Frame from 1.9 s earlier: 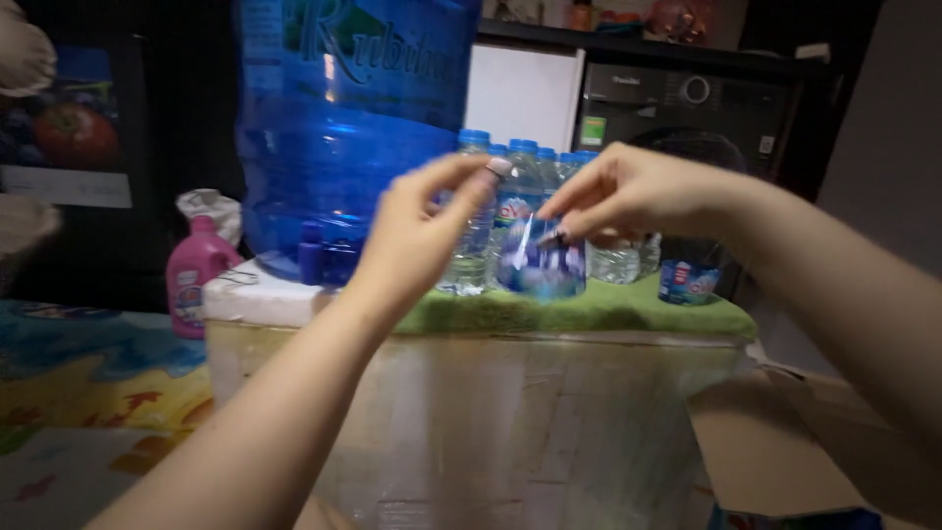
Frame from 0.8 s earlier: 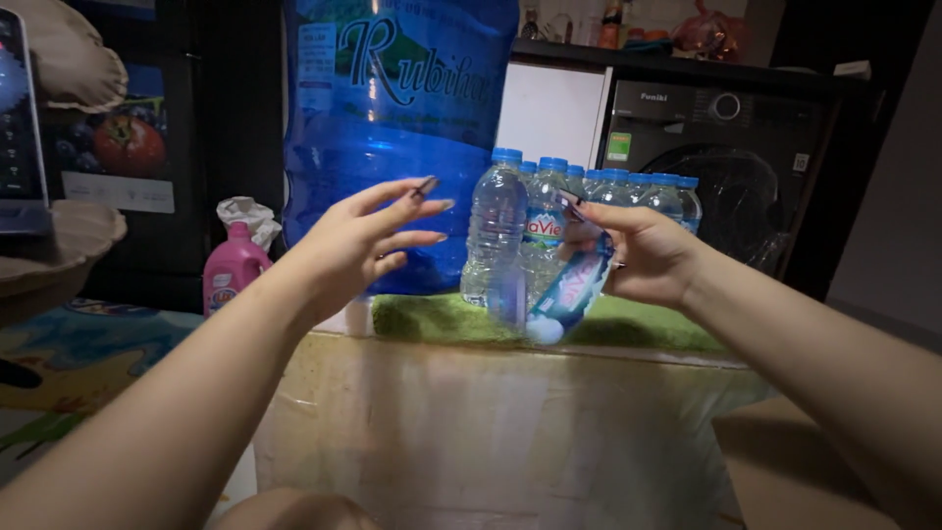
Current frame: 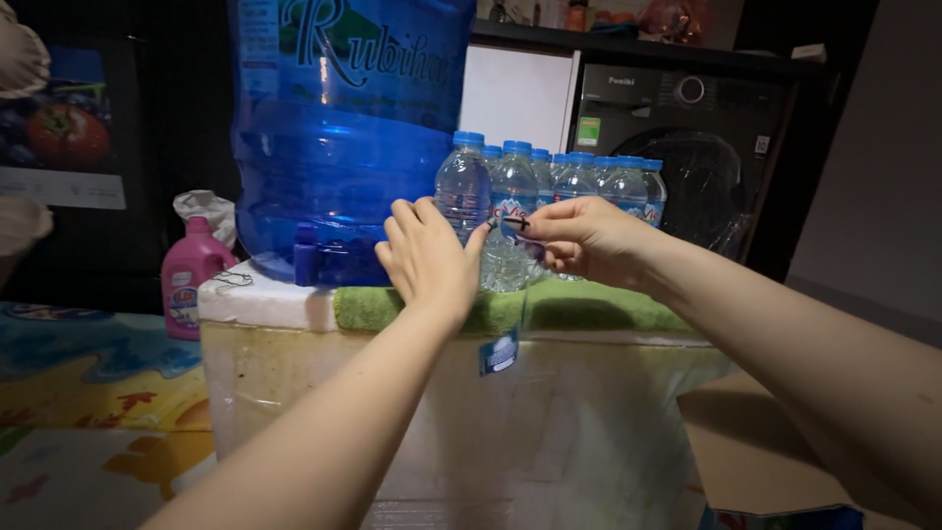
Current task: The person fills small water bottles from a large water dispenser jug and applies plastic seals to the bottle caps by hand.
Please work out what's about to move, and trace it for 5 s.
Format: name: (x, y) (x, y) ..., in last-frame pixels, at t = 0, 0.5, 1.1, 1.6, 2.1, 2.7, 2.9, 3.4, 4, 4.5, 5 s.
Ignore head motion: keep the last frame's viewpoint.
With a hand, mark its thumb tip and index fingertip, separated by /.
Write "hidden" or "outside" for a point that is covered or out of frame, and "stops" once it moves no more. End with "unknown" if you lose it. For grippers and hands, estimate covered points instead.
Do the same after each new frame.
blue LaVie plastic label: (511, 294) (503, 277) (539, 268) (533, 289) (524, 281) (508, 252) (506, 238) (536, 238) (543, 242) (531, 242) (501, 227)
full small water bottle with blue cap: (462, 209) (435, 193) (438, 242) (459, 270) (471, 268) (467, 265) (474, 261) (496, 273) (503, 271) (503, 263) (482, 250)
left hand: (484, 233)/(429, 209) (459, 207)/(402, 191) (423, 194)/(464, 200) (423, 200)/(467, 226) (459, 218)/(455, 231) (438, 225)/(467, 246) (438, 222)/(479, 253) (468, 228)/(539, 254) (432, 222)/(552, 256) (551, 319)/(481, 252) (511, 296)/(474, 267)
right hand: (523, 232)/(524, 238) (523, 204)/(506, 214) (541, 187)/(519, 176) (505, 224)/(502, 221) (501, 225)/(504, 222) (511, 241)/(513, 233) (513, 234)/(517, 230) (534, 234)/(469, 178) (535, 230)/(492, 191) (517, 223)/(506, 202) (502, 224)/(490, 209)

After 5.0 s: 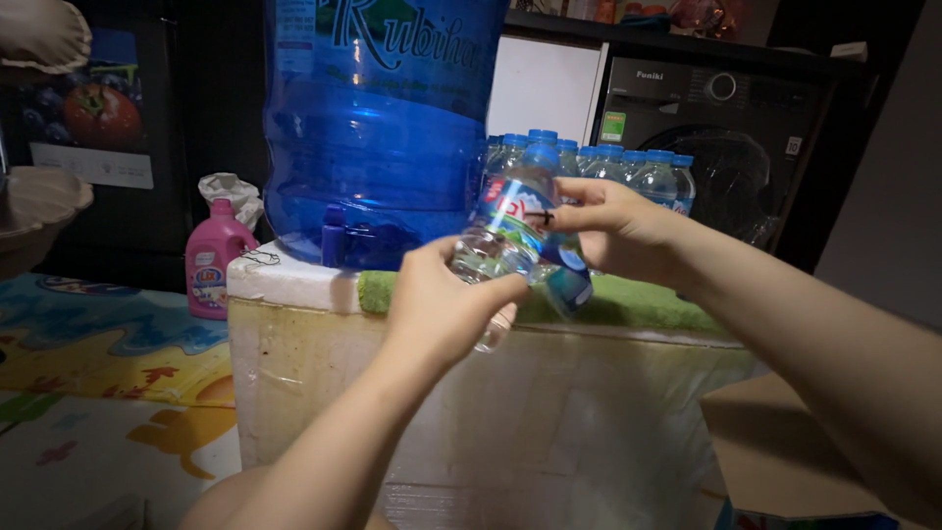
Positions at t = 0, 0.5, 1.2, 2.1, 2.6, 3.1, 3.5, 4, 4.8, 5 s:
blue LaVie plastic label: (527, 221) (475, 193) (459, 200) (478, 189) (495, 196) (498, 233) (482, 253) (483, 255) (497, 235) (498, 228)
full small water bottle with blue cap: (508, 243) (451, 224) (445, 229) (470, 220) (489, 230) (497, 260) (482, 285) (481, 287) (492, 268) (493, 258)
left hand: (536, 290)/(498, 260) (453, 233)/(463, 237) (384, 264)/(465, 252) (401, 256)/(464, 269) (422, 272)/(533, 242) (448, 243)/(523, 293) (543, 253)/(503, 245) (541, 278)/(500, 250) (571, 268)/(534, 243) (556, 267)/(520, 226)
right hand: (528, 218)/(515, 202) (546, 222)/(538, 219) (513, 208)/(519, 224) (534, 195)/(532, 197) (549, 184)/(472, 205) (535, 225)/(483, 215) (505, 258)/(489, 246) (506, 237)/(484, 243) (522, 220)/(511, 234) (517, 206)/(500, 221)

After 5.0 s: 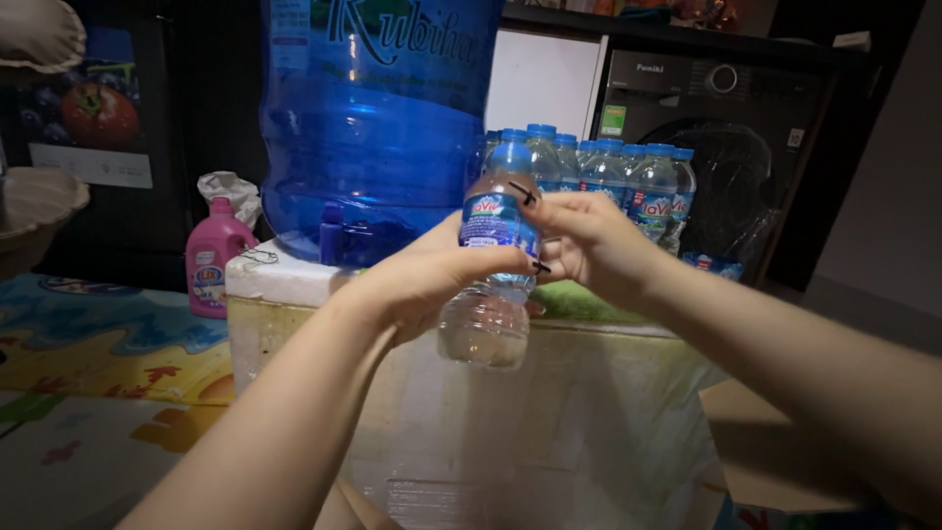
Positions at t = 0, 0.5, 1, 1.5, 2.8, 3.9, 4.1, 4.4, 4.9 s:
blue LaVie plastic label: (499, 225) hidden (661, 183) (614, 215) (578, 210) stops
full small water bottle with blue cap: (495, 256) hidden (668, 190) (613, 221) (578, 215) stops
open cardboard box: (802, 474) (802, 474) (802, 474) (802, 474) (802, 474) outside outside outside outside
left hand: (559, 264)/(522, 222) (558, 277)/(608, 274) (593, 248)/(552, 227) (550, 268)/(537, 249) (707, 322)/(670, 321) (832, 224)/(798, 249) (861, 230)/(840, 252) (880, 252)/(821, 287) (735, 382)/(748, 409)
right hand: (518, 202)/(501, 218) (613, 162)/(561, 176) (578, 248)/(590, 240) (556, 258)/(592, 244) outside (786, 515)/(725, 467) (795, 518)/(732, 484) outside (912, 389)/(782, 362)

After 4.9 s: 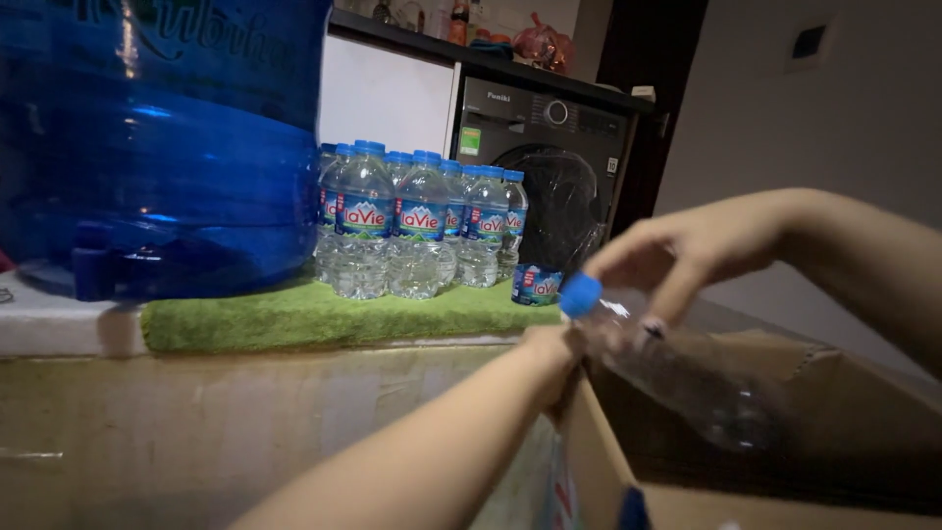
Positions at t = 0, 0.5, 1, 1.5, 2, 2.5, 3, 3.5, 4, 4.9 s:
open cardboard box: (743, 442) (653, 440) (653, 440) (653, 440) (653, 440) (653, 440) hidden hidden hidden hidden
clear unlabelled plastic bottle: (680, 375) (568, 324) (485, 278) (462, 275) (427, 344) (281, 387) (175, 385) (195, 377) (198, 370) (209, 365)
blue bottle cap: (580, 296) (493, 229) (392, 179) hidden hidden hidden (352, 270) stops
left hand: (572, 361)/(581, 382) (528, 392)/(534, 366) (388, 185)/(404, 169) (359, 196)/(357, 192) (340, 281)/(341, 260) (234, 200)/(242, 176) (206, 209)/(210, 203) (221, 203)/(219, 208) (236, 202)/(228, 206) (240, 200)/(225, 206)
right hand: (650, 341)/(582, 334) (554, 230)/(478, 263) (456, 180)/(382, 243) (406, 287)/(433, 219) (394, 303)/(410, 281) (263, 333)/(291, 291) (175, 317)/(214, 314) (191, 307)/(220, 317) (194, 300)/(228, 315) (209, 292)/(232, 310)

